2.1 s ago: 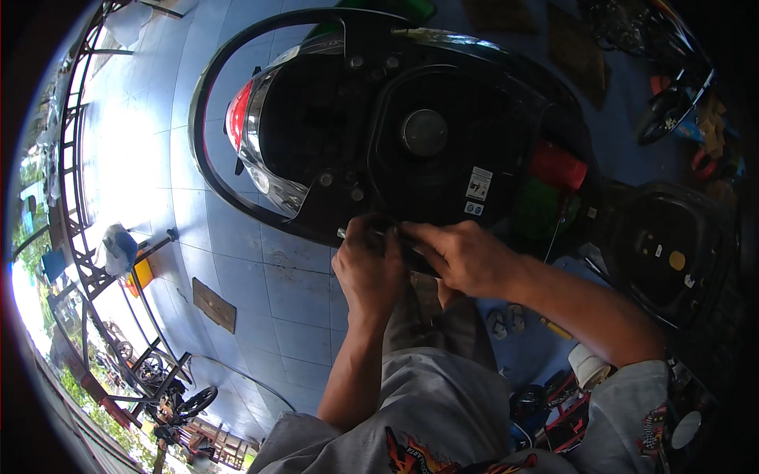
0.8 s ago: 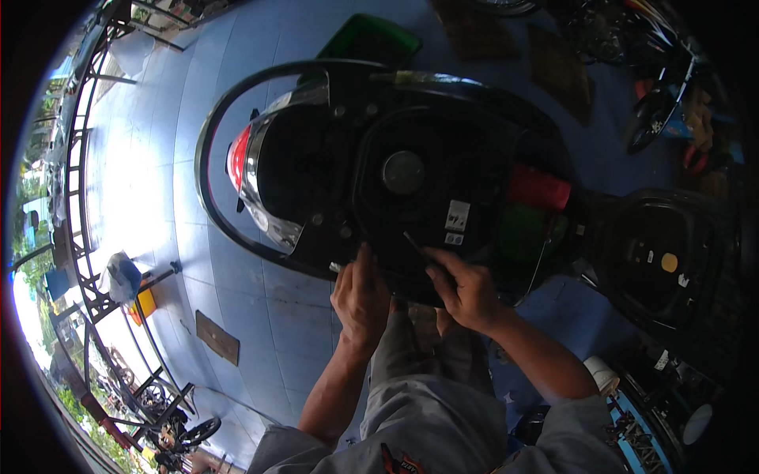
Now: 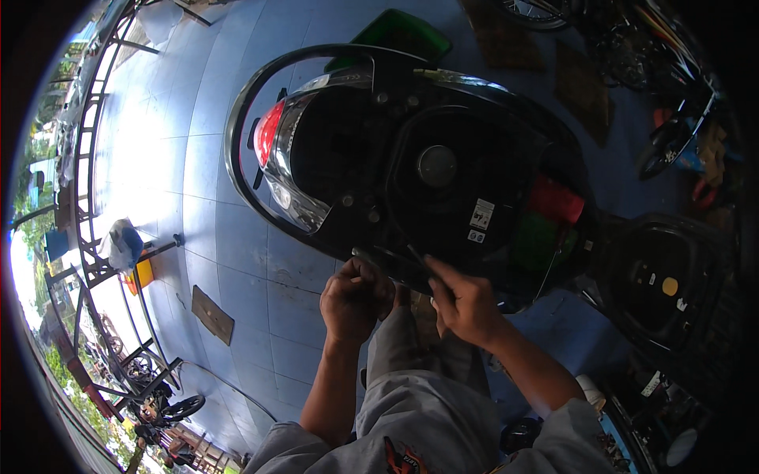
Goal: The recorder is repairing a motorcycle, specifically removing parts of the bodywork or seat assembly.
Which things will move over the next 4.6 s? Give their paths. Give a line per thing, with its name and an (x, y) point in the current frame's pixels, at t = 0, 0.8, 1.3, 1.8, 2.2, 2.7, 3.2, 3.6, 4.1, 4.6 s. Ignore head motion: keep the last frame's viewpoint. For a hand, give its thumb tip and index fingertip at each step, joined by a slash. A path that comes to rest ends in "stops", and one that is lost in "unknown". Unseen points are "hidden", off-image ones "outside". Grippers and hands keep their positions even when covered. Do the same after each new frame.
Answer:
yellow-handled screwdriver: (463, 303) (466, 364) (489, 328) (471, 341) (463, 353) (463, 345) (494, 319) (495, 314) (511, 312) (494, 297)
left hand: (357, 271)/(367, 276) (401, 251)/(381, 241) (394, 252)/(378, 243) (394, 251)/(377, 237) (399, 252)/(380, 236) (397, 252)/(382, 236) (392, 251)/(387, 236) (386, 246)/(388, 238) (387, 252)/(389, 239) (390, 245)/(389, 237)
right hand: (436, 280)/(432, 258) (404, 283)/(406, 272) (425, 281)/(418, 255) (419, 288)/(412, 258) (408, 287)/(408, 268) (409, 281)/(412, 266) (428, 264)/(417, 249) (433, 275)/(415, 257) (423, 261)/(415, 259) (431, 273)/(414, 247)

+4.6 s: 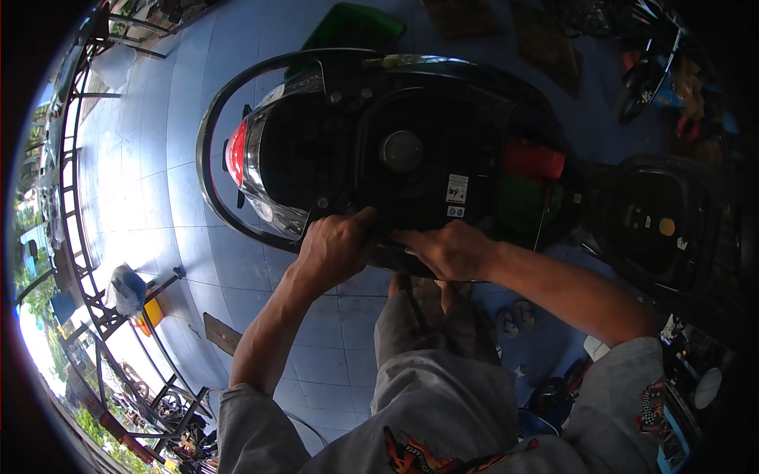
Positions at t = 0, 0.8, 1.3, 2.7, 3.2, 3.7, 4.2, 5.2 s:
yellow-handled screwdriver: (486, 268) (463, 294) (456, 289) (474, 268) (463, 246) (466, 246) (427, 258) (647, 326)
black plastic fuel tank cover: (429, 162) (429, 162) (429, 162) (428, 163) (425, 168) (424, 167) (344, 62) (610, 256)
left hand: (374, 236)/(372, 228) (379, 242)/(373, 225) (381, 252)/(380, 238) (384, 159)/(361, 156) (378, 150)/(351, 160) (381, 146)/(349, 152) (307, 80)/(285, 88) (447, 301)/(451, 306)
right hand: (419, 255)/(398, 233) (403, 262)/(397, 238) (403, 260)/(399, 240) (477, 174)/(496, 169) (481, 178)/(488, 166) (483, 178)/(489, 169) (405, 177)/(412, 168) (630, 313)/(627, 324)

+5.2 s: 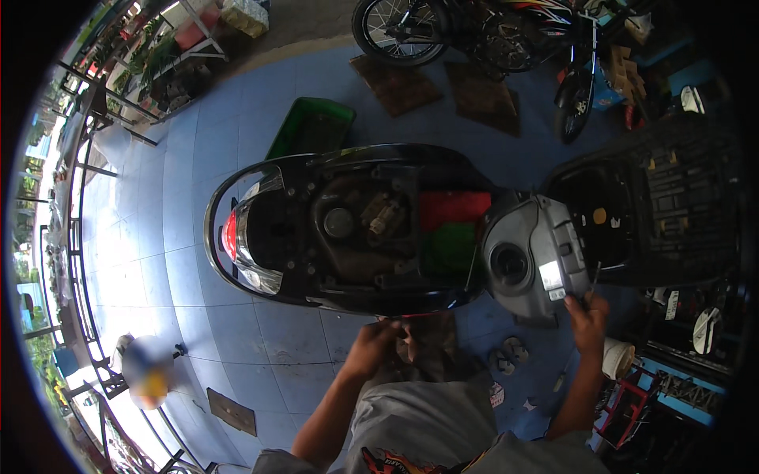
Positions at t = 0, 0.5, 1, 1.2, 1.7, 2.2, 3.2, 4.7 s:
yellow-handled screwdriver: (592, 302) (523, 314) hidden hidden hidden hidden hidden (523, 356)
black plastic fuel tank cover: (531, 257) (509, 229) (512, 224) (516, 242) (521, 258) (520, 260) (284, 143) (337, 132)
left hand: (392, 326)/(400, 332) (282, 281)/(292, 272) (244, 147)/(249, 144) (272, 149)/(274, 152) (279, 150)/(277, 149) (257, 132)/(259, 134) (276, 135)/(269, 138) (406, 307)/(413, 289)
right hand: (567, 297)/(571, 308) (542, 253)/(541, 263) (522, 234)/(532, 241) (529, 245)/(542, 253) (535, 256)/(539, 266) (544, 272)/(544, 277) (378, 281)/(406, 251) (518, 344)/(513, 346)

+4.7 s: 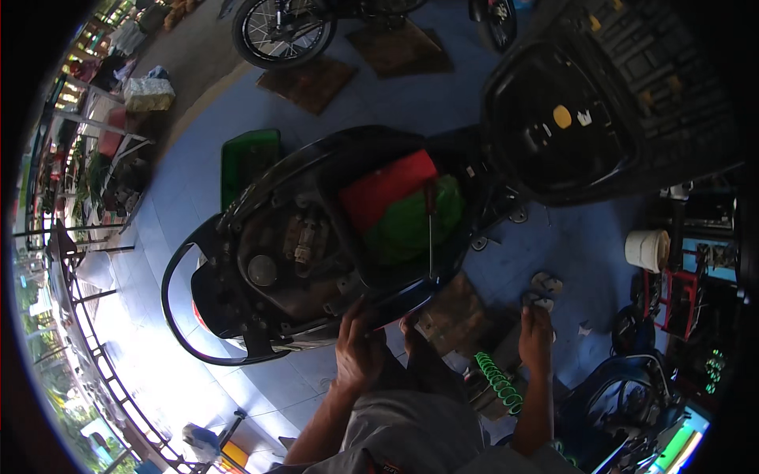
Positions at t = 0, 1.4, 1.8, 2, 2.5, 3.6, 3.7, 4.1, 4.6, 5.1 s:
yellow-handled screwdriver: (534, 320) (493, 278) (518, 272) (514, 277) (469, 222) (488, 214) (489, 211) (483, 207) (451, 195) (454, 189)
dark red-handled screwdriver: (431, 223) (429, 215) (406, 226) (403, 226) hidden (399, 234) stops
left hand: (365, 328)/(363, 307) (394, 245)/(389, 239) (381, 268)/(378, 257) (394, 243)/(387, 235) (429, 157)/(431, 159) (431, 156)/(428, 157) (430, 155)/(427, 155) (419, 157)/(423, 154) (382, 154)/(381, 151) (388, 150)/(389, 149)
right hand: (522, 310)/(520, 311) (492, 269)/(491, 269) (508, 256)/(510, 250) (488, 229)/(487, 214) (437, 163)/(435, 157) (453, 165)/(450, 159) (452, 163)/(449, 155) (440, 155)/(436, 151) (391, 156)/(387, 154) (394, 153)/(391, 151)

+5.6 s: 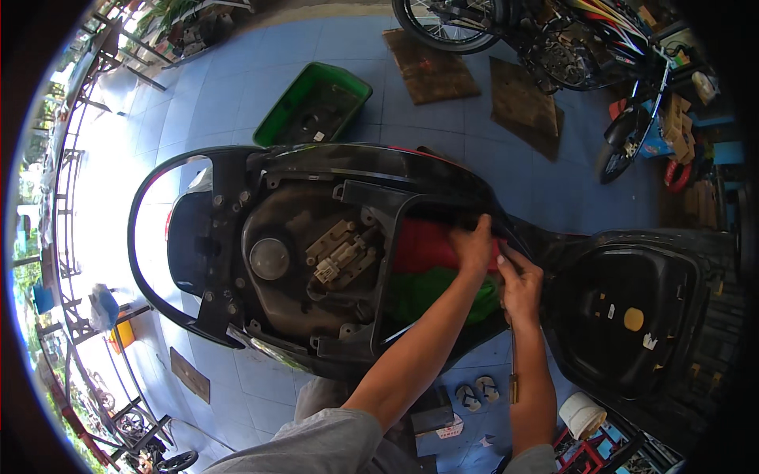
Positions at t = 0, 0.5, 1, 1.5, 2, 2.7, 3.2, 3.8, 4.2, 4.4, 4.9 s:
yellow-handled screwdriver: (512, 334) (501, 357) (527, 356) (570, 323) (543, 265) (578, 347) (524, 395) (505, 397) (499, 389) (499, 388) (514, 394)
left hand: (487, 215)/(485, 216) (478, 211)/(478, 207) (481, 233)/(493, 235) (489, 317)/(489, 314) (492, 319)/(494, 310) (489, 315)/(488, 305) (493, 323)/(493, 313) (492, 320)/(490, 315) (491, 316)/(485, 314) (489, 307)/(485, 309) (500, 296)/(501, 307)
right hand: (502, 258)/(499, 247) (504, 288)/(504, 275) (515, 316)/(516, 301) (516, 319)/(513, 311) (500, 309)/(497, 304) (524, 301)/(523, 292) (519, 348)/(519, 339) (499, 353)/(500, 345) (494, 355)/(494, 347) (494, 357)/(494, 349) (489, 356)/(487, 347)

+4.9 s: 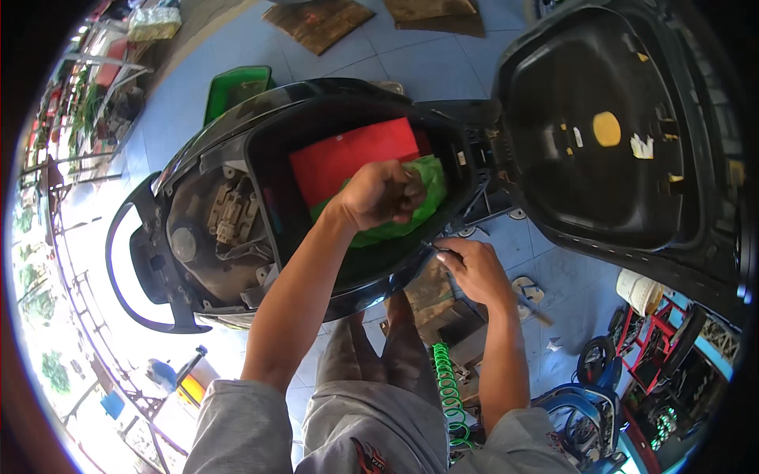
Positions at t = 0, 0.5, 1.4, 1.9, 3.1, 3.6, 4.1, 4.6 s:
yellow-handled screwdriver: (500, 288) (486, 192) (465, 174) (431, 208) (472, 274) (492, 336) (459, 399) (422, 399)
dark red-handled screwdriver: (364, 214) (364, 214) (364, 214) (364, 214) (369, 208) (382, 205) (387, 235) (442, 255)
left hand: (407, 177)/(414, 188) (386, 254)/(387, 251) (388, 256)/(393, 249) (396, 262)/(396, 246) (387, 210)/(398, 188) (396, 217)/(391, 212) (407, 233)/(394, 220) (487, 274)/(483, 268)
right hand: (444, 251)/(441, 242) (408, 242)/(407, 244) (407, 243)/(414, 243) (376, 209)/(368, 199) (451, 246)/(452, 240) (497, 315)/(496, 316) (463, 380)/(459, 379) (425, 389)/(426, 386)

